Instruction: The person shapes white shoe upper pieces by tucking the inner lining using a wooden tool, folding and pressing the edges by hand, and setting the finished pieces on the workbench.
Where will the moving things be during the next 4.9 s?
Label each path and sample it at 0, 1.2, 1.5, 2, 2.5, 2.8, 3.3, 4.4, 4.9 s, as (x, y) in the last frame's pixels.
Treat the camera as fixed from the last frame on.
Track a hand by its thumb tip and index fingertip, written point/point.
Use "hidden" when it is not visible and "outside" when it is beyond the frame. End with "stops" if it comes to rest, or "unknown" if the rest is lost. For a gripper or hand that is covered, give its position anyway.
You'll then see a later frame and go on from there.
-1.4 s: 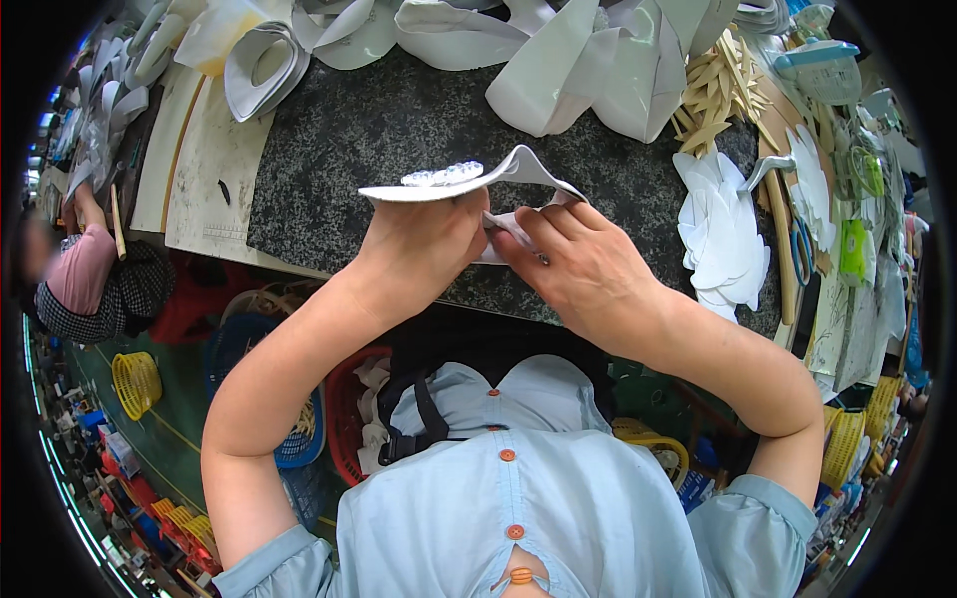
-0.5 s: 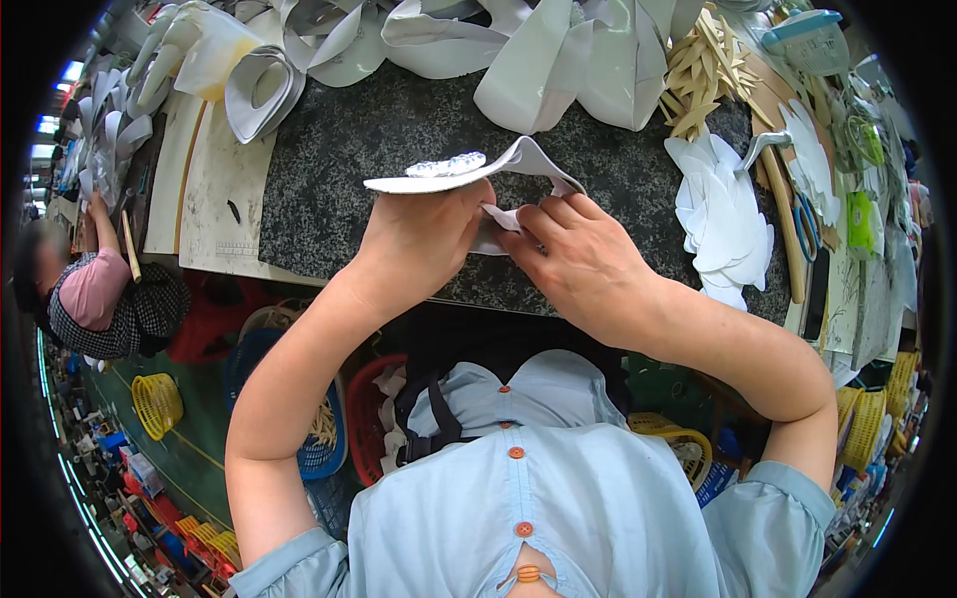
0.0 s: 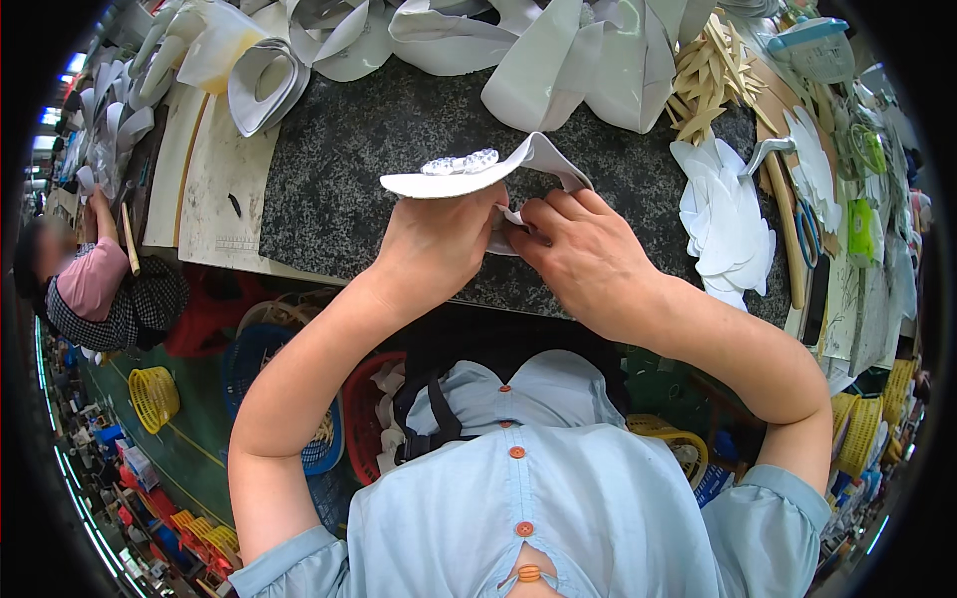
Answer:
white shoe upper with sparkly bow: (493, 173) (498, 181) (497, 196) (495, 226) (488, 215) (489, 189) (493, 181) (500, 180) (497, 190)
left hand: (489, 205)/(496, 198) (490, 212)/(498, 197) (488, 220)/(496, 206) (483, 239)/(501, 207) (476, 233)/(495, 203) (482, 221)/(495, 195) (483, 206)/(491, 186) (482, 210)/(495, 178) (484, 213)/(493, 189)
right hand: (545, 265)/(521, 239) (517, 266)/(523, 243) (517, 271)/(521, 249) (530, 275)/(518, 252) (531, 258)/(527, 241) (528, 246)/(530, 236) (529, 236)/(519, 225) (530, 237)/(521, 220) (562, 237)/(537, 223)

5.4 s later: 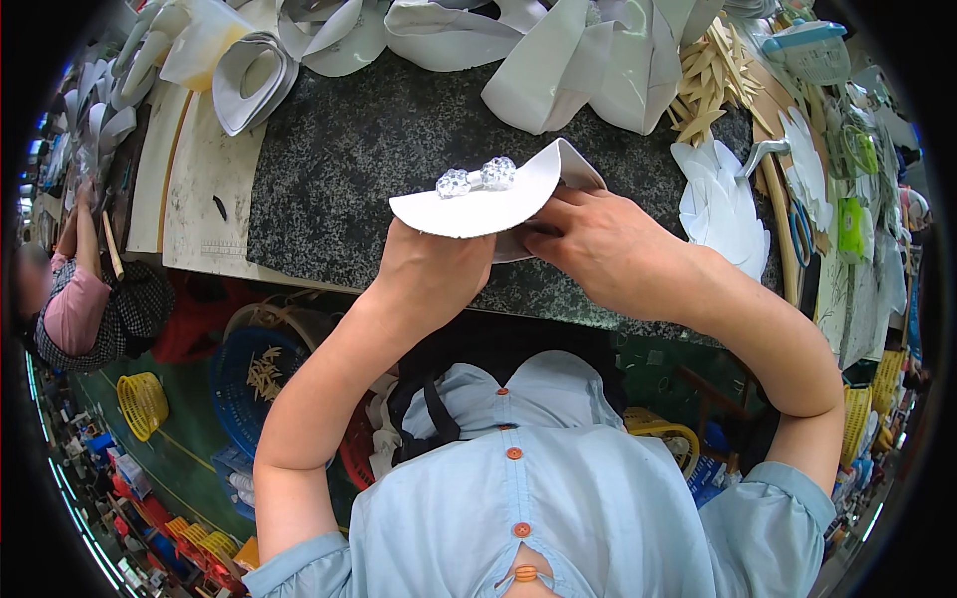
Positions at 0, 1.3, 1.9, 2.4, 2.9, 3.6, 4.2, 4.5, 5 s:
white shoe upper with sparkly bow: (498, 205) (519, 340) (503, 264) (485, 246) (473, 196) (490, 155) (488, 201) (483, 199) (488, 192)
left hand: (484, 226)/(495, 192) (494, 308)/(511, 270) (473, 293)/(508, 268) (469, 288)/(486, 253) (427, 255)/(440, 205) (480, 237)/(498, 202) (469, 243)/(484, 217) (463, 255)/(478, 221) (461, 240)/(475, 214)
right hand: (557, 260)/(542, 242) (565, 328)/(526, 281) (574, 282)/(566, 270) (555, 312)/(551, 294) (565, 252)/(544, 214) (560, 246)/(556, 214) (572, 257)/(564, 230) (560, 256)/(544, 218) (533, 265)/(513, 231)

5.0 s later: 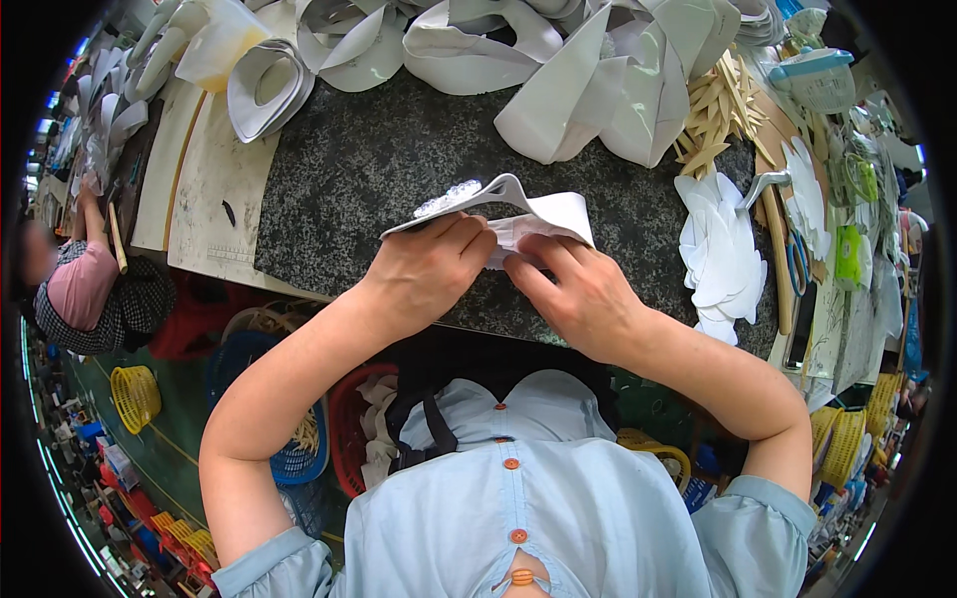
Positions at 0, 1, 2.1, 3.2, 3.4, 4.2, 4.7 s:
white shoe upper with sparkly bow: (498, 217) (484, 235) (470, 248) (470, 273) (468, 273) (484, 274) (486, 283)
left hand: (469, 262)/(484, 238) (463, 278)/(476, 246) (457, 294)/(465, 259) (455, 317)/(467, 289) (453, 314)/(467, 287) (466, 313)/(486, 280) (466, 316)/(486, 285)
right hand: (538, 290)/(520, 257) (518, 301)/(504, 262) (511, 320)/(507, 287) (521, 338)/(510, 303) (524, 338)/(509, 301) (571, 339)/(553, 291) (581, 338)/(560, 297)

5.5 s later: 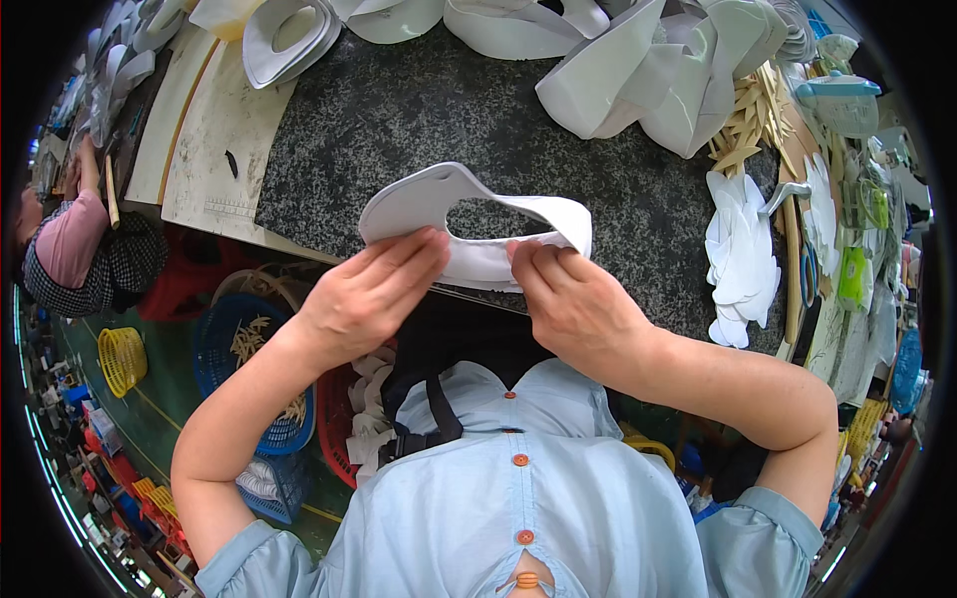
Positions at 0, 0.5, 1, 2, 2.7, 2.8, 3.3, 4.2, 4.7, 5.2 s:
white shoe upper with sparkly bow: (476, 251) (497, 225) (500, 212) (495, 209) (497, 221) (498, 218) (492, 221) (531, 240) (556, 244) (541, 229)
left hand: (409, 294)/(437, 254) (455, 282)/(475, 245) (452, 248)/(468, 226) (459, 200)/(468, 196) (455, 256)/(484, 225) (457, 265)/(492, 233) (432, 287)/(468, 244) (465, 302)/(474, 259) (473, 304)/(484, 260) (491, 289)/(511, 250)
right hand: (555, 305)/(544, 268) (569, 267)/(538, 211) (544, 278)/(494, 235) (531, 274)/(486, 228) (545, 301)/(490, 270) (542, 296)/(496, 249) (554, 294)/(532, 244) (548, 297)/(531, 255) (570, 287)/(536, 242) (564, 292)/(542, 255)

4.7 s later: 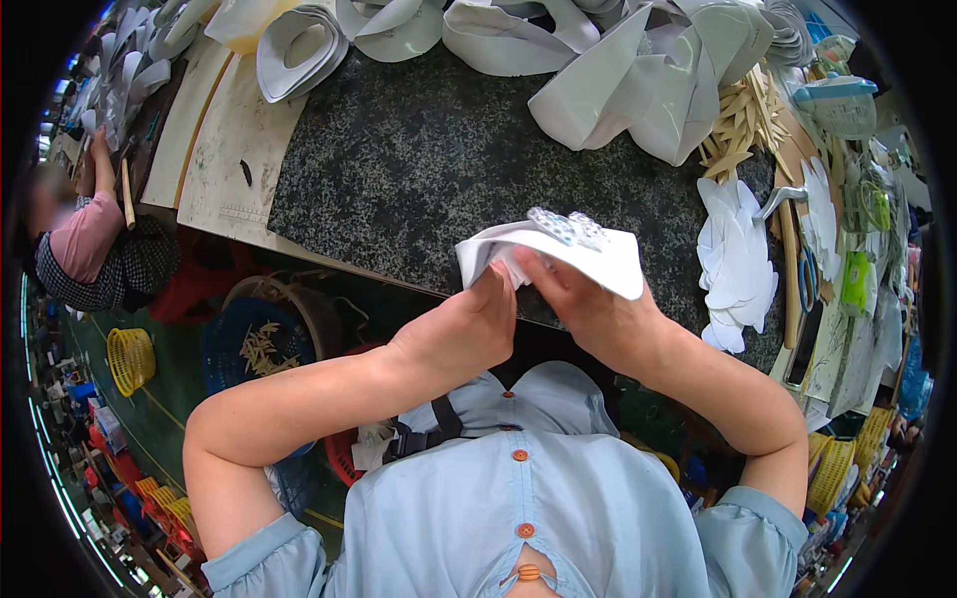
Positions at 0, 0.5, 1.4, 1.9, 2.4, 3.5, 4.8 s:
white shoe upper with sparkly bow: (550, 251) (536, 238) (557, 223) (551, 215) (551, 200) (514, 217) (513, 207)
left hand: (471, 308)/(482, 267) (488, 294)/(507, 257) (468, 277)/(491, 243) (485, 262)/(496, 245) (462, 252)/(487, 221) (464, 266)/(500, 242) (494, 209)/(497, 204)
right hand: (565, 293)/(531, 250) (560, 298)/(537, 263) (577, 269)/(566, 247) (539, 265)/(536, 246) (615, 240)/(597, 207) (552, 284)/(543, 248) (505, 249)/(513, 217)

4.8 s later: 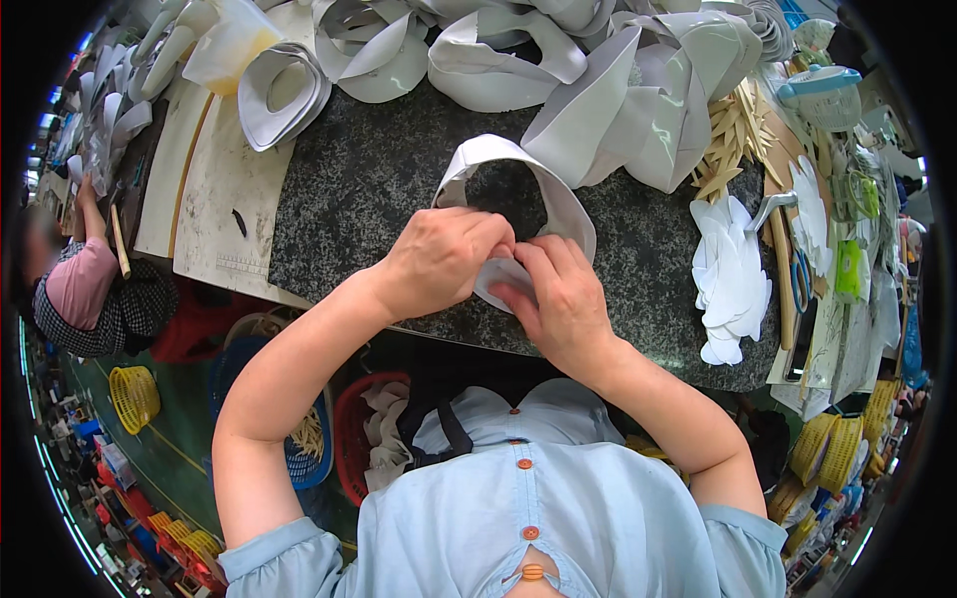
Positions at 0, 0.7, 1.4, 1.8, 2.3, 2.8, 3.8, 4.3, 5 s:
white shoe upper with sparkly bow: (511, 247) (496, 274) (489, 274) (496, 267) (496, 254) (480, 268) (503, 260) (499, 248) (495, 253)
left hand: (493, 250)/(495, 246) (430, 328)/(459, 311) (439, 310)/(448, 277) (459, 335)/(484, 279) (499, 326)/(524, 286) (466, 332)/(495, 297) (497, 299)/(507, 272) (508, 283)/(525, 267) (499, 296)/(516, 267)
right hand: (506, 288)/(512, 257) (514, 360)/(502, 303) (475, 358)/(455, 283) (533, 352)/(520, 302) (544, 262)/(553, 251) (560, 309)/(524, 277) (569, 331)/(537, 295) (570, 323)/(540, 285) (557, 295)/(543, 259)

